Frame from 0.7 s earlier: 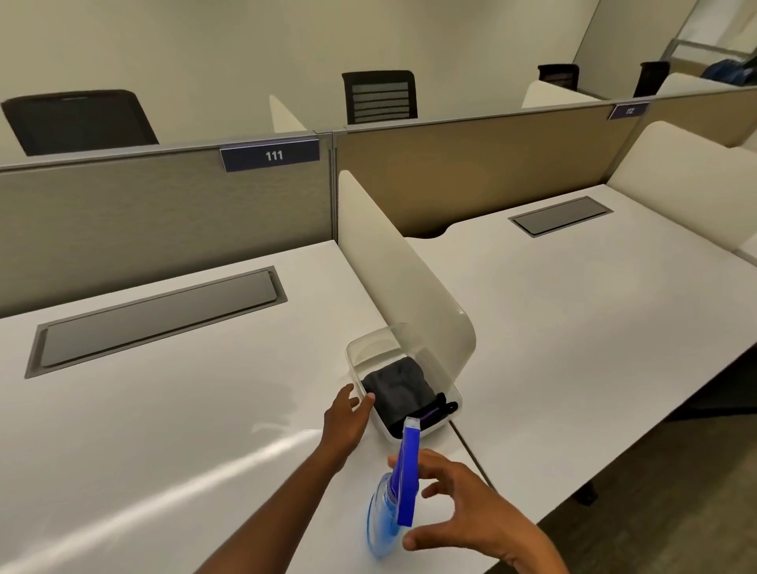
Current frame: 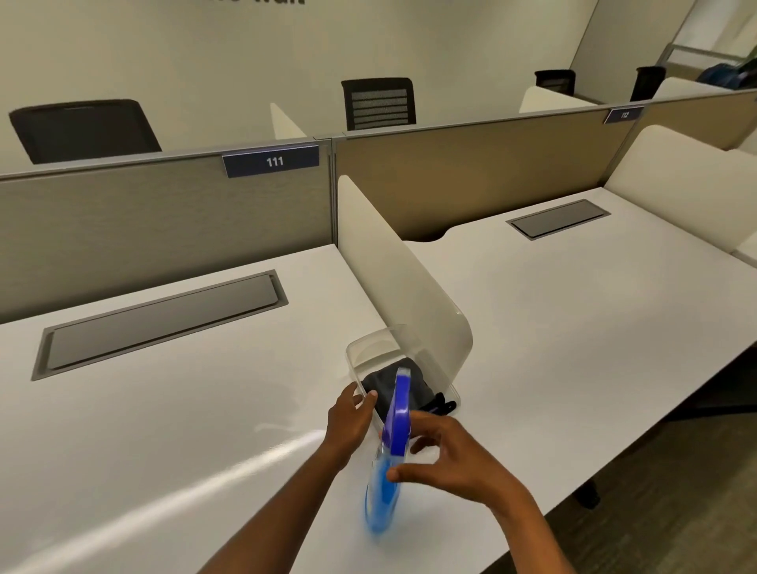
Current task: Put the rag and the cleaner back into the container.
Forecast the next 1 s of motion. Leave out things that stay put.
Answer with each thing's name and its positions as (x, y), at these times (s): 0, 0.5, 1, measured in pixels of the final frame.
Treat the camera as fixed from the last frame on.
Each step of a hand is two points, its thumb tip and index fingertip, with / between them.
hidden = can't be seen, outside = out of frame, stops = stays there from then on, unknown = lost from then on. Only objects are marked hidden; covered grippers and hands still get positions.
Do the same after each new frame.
blue spray cleaner bottle: (389, 459) (398, 330) (388, 313)
right hand: (384, 471)/(382, 424) (396, 319)/(399, 295) (380, 296)/(400, 291)

